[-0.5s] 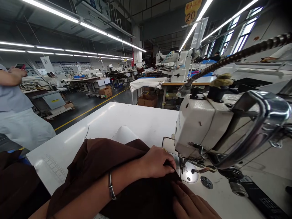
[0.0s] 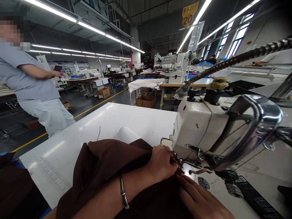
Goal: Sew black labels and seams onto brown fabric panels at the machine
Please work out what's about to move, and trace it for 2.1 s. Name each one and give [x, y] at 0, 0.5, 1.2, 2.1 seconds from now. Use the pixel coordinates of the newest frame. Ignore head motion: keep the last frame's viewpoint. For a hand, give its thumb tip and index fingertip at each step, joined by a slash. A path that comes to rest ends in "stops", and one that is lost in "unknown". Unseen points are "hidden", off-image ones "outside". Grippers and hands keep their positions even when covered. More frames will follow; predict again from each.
brown fabric panel: [121, 170] [119, 172] [118, 182] [121, 179]
left hand: [177, 163]/[179, 164] [176, 163]/[178, 161] outside/[188, 210] [172, 205]/[179, 208]

